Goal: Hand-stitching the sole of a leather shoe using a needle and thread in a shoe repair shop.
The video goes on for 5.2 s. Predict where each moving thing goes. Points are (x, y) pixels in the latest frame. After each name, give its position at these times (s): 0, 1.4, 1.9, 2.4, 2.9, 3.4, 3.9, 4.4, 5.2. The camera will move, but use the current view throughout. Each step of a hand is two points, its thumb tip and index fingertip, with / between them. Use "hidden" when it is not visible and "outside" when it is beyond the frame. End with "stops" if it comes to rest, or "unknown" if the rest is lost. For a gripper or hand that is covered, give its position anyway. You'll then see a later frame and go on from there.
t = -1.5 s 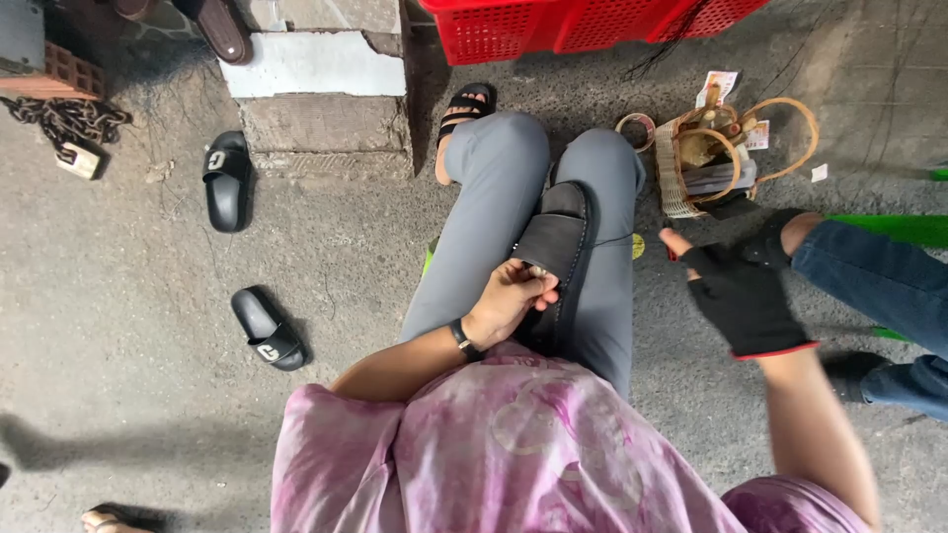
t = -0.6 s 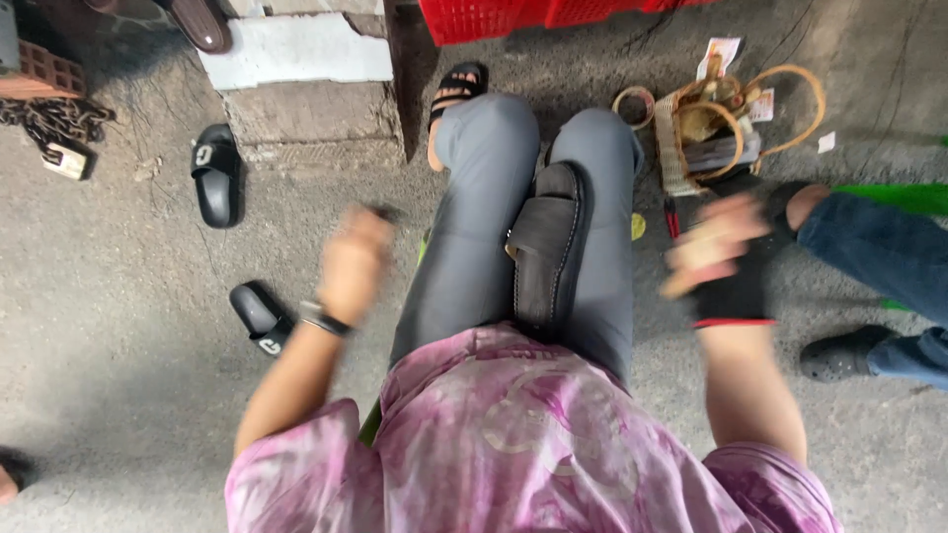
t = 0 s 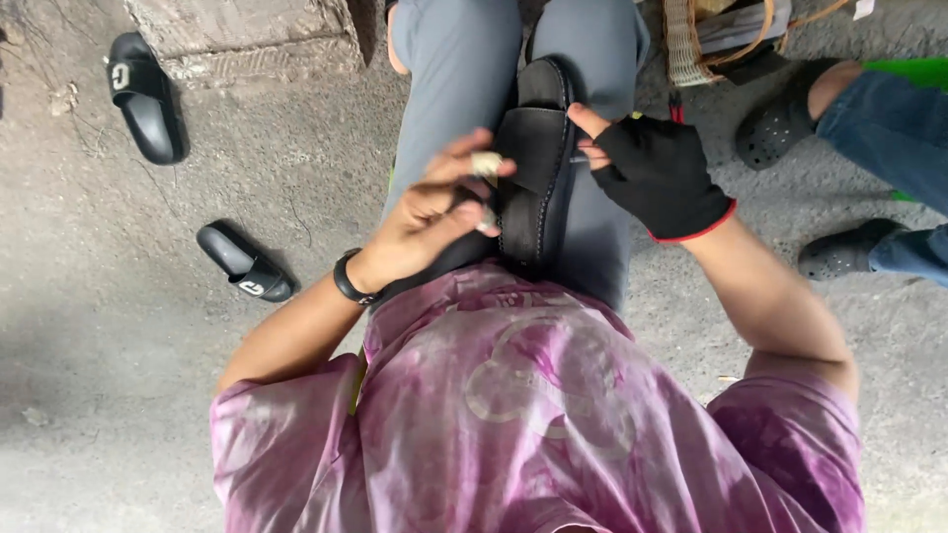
left hand: (480, 205)/(491, 220) (536, 222)/(562, 106) (545, 211)/(556, 97) (553, 209)/(554, 103) (553, 212)/(552, 101) (552, 207)/(558, 113) (553, 203)/(559, 118) (552, 215)/(560, 126) (569, 201)/(551, 73)
right hand: (597, 139)/(573, 108) (614, 173)/(581, 142) (623, 165)/(577, 141) (613, 173)/(584, 146) (606, 176)/(584, 145) (620, 178)/(580, 145) (600, 176)/(570, 138) (581, 173)/(572, 135) (602, 160)/(612, 125)

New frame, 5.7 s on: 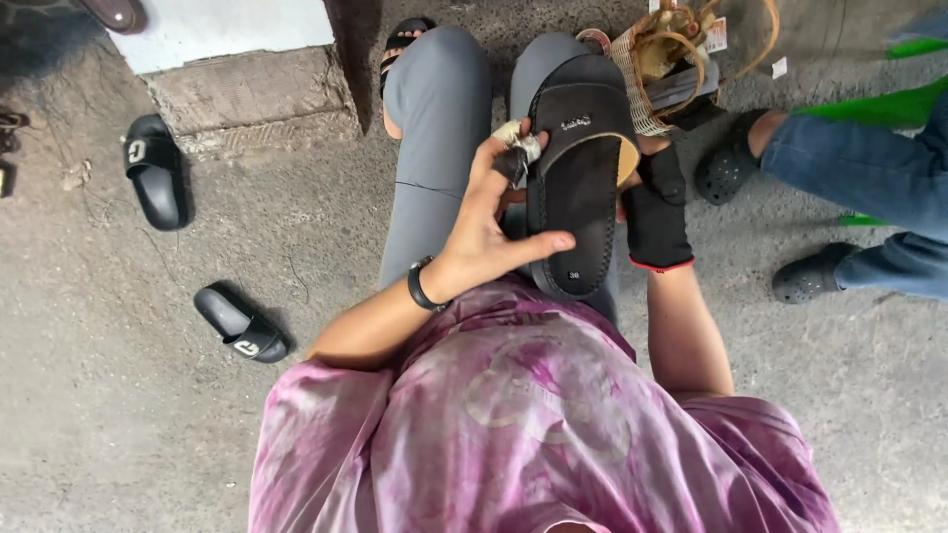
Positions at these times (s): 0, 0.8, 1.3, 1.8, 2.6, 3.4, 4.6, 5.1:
black leather slide sandal with stitched edge: (578, 175) (532, 192) (526, 196) stops
stitching awl with wooden handle: (590, 170) (590, 176) (576, 172) (575, 173) (578, 170) (602, 223) (584, 175) (577, 179)
black stitching thread: (427, 188) (426, 195) (425, 208) (502, 208) (498, 205) hidden hidden hidden
left hand: (571, 244)/(540, 137) (509, 245)/(477, 207) (504, 237)/(501, 234) (521, 221)/(527, 210) (518, 206)/(521, 214) (515, 257)/(504, 270) (477, 217)/(447, 195) (471, 199)/(498, 196)
right hand: (623, 174)/(632, 146) (579, 182)/(574, 153) (568, 181)/(563, 149) (562, 178)/(557, 146) (576, 177)/(565, 159) (591, 228)/(571, 215) (568, 179)/(562, 147) (568, 160)/(563, 126)

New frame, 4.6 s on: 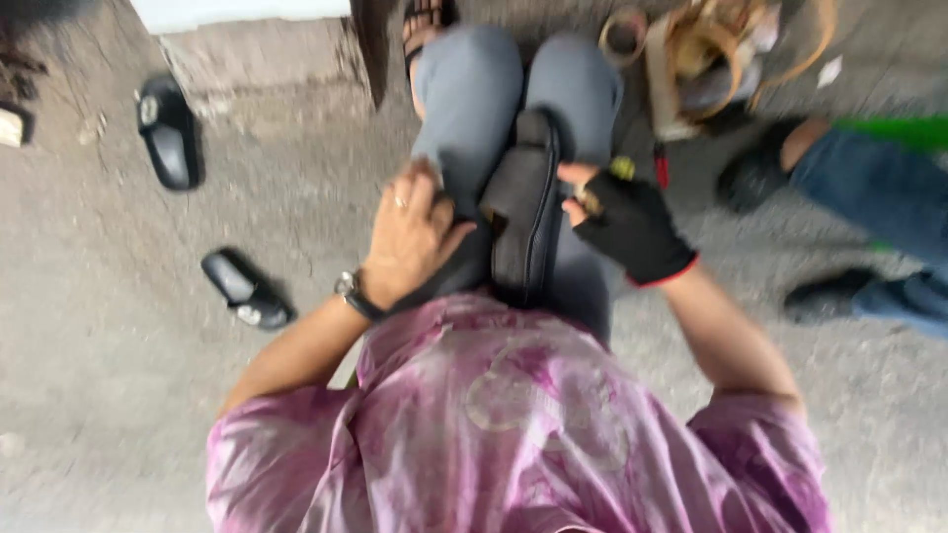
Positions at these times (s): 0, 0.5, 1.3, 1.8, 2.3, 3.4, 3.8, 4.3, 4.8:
left hand: (471, 227)/(442, 203) (465, 212)/(494, 210) (524, 246)/(493, 233) (522, 242)/(494, 233) (520, 254)/(498, 239) stops
right hand: (568, 200)/(564, 168) (570, 180)/(567, 146) (562, 191)/(566, 161) (563, 180)/(561, 152) (564, 180)/(563, 157) (566, 177)/(568, 165) stops

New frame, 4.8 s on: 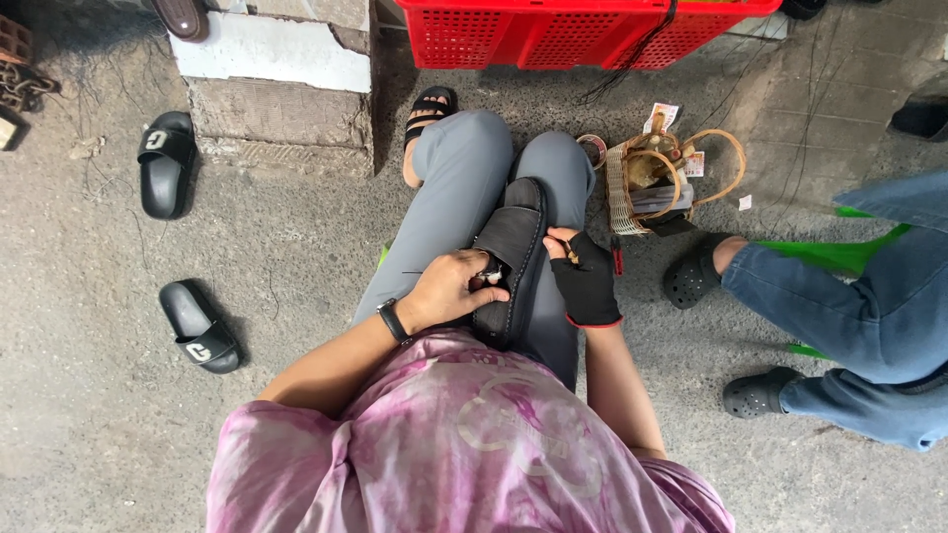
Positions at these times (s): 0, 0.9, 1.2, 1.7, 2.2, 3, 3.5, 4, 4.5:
black leather slide sandal with stitched edge: (508, 261) (508, 260) (508, 260) (508, 260) (508, 260) (519, 242) (513, 242) (513, 251) (513, 261)
stitching awl with wooden handle: (569, 252) (600, 306) (573, 330) (560, 334) (603, 286) (570, 250) (561, 245) (554, 245) (564, 250)
left hand: (505, 298)/(488, 283) (537, 336)/(554, 286) (538, 362)/(558, 312) (533, 374)/(546, 347) (454, 302)/(446, 287) (512, 296)/(522, 202) (511, 288)/(512, 207) (520, 283)/(516, 211) (512, 269)/(495, 234)
right hand: (548, 239)/(551, 230) (562, 301)/(567, 268) (534, 326)/(540, 298) (523, 322)/(528, 302) (580, 274)/(586, 265) (572, 260)/(561, 232) (574, 256)/(546, 229) (563, 275)/(541, 230) (555, 256)/(553, 229)

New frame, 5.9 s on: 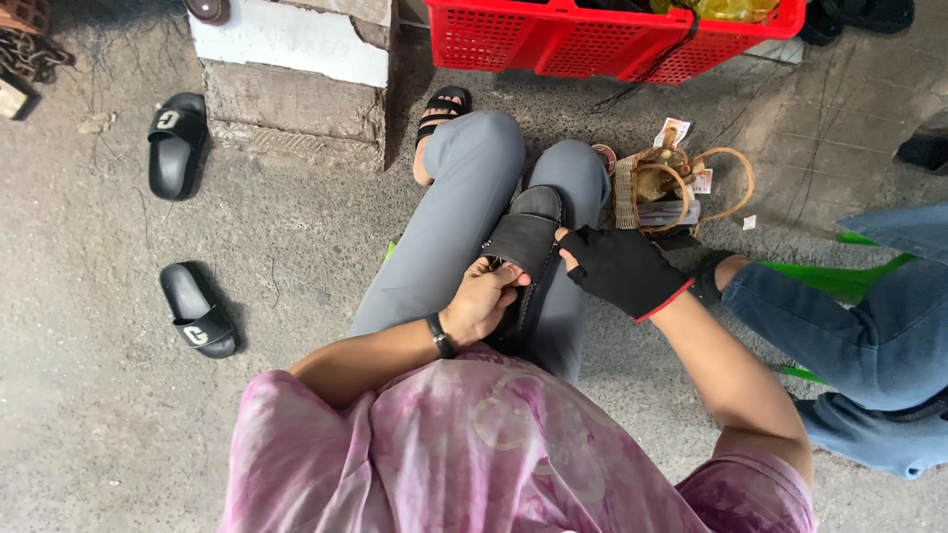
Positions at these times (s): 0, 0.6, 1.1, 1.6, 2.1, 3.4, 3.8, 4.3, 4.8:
black leather slide sandal with stitched edge: (523, 262) (520, 260) (521, 258) (524, 248) (536, 235) (535, 245) (536, 244) (531, 252) (533, 252)
stitching awl with wooden handle: (567, 247) (619, 261) (555, 303) (611, 279) (581, 276) (613, 352) (589, 316) (572, 312) (601, 329)
left hand: (519, 268)/(517, 268) (515, 266)/(517, 269) (506, 293)/(501, 294) (494, 272)/(489, 274) (537, 274)/(528, 211) (558, 267)/(562, 212) (559, 269)/(562, 213) (571, 287)/(563, 209) (559, 281)/(555, 206)
right hand: (563, 253)/(558, 221) (639, 264)/(614, 229) (546, 308)/(538, 287) (607, 288)/(598, 248) (572, 276)/(585, 243) (605, 364)/(634, 308) (579, 326)/(612, 278) (562, 316)/(594, 267) (584, 326)/(626, 282)

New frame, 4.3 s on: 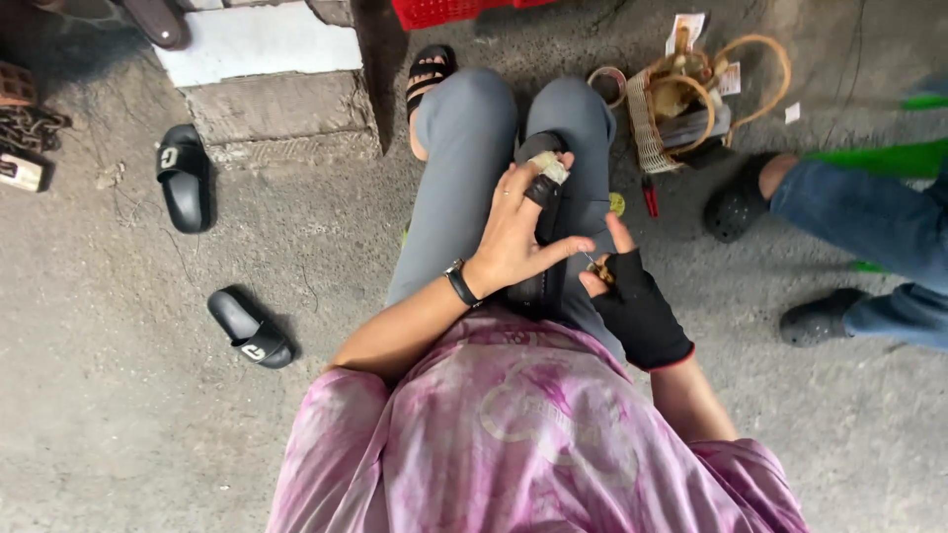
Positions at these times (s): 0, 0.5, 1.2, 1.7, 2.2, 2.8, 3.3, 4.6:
black leather slide sandal with stitched edge: (539, 222) (542, 221) (542, 219) (541, 223) (543, 229) (531, 226) (505, 214) (517, 215)
stitching awl with wooden handle: (600, 269) (634, 280) (595, 262) (622, 249) (687, 298) (564, 275) (519, 269) (542, 264)
black stitching thread: (595, 201) (594, 202) (593, 203) (592, 202) hidden hidden (414, 184) (438, 203)
left hand: (592, 246)/(567, 165) (579, 243)/(558, 163) (571, 246)/(556, 162) (572, 247)/(560, 172) (579, 212)/(573, 186) (565, 156)/(558, 170) (334, 165)/(321, 155) (532, 200)/(510, 146)
right hand: (589, 276)/(615, 217) (616, 279)/(654, 224) (593, 252)/(632, 199) (642, 226)/(631, 202) (704, 286)/(710, 266) (545, 286)/(560, 245) (501, 278)/(513, 230) (525, 255)/(528, 236)

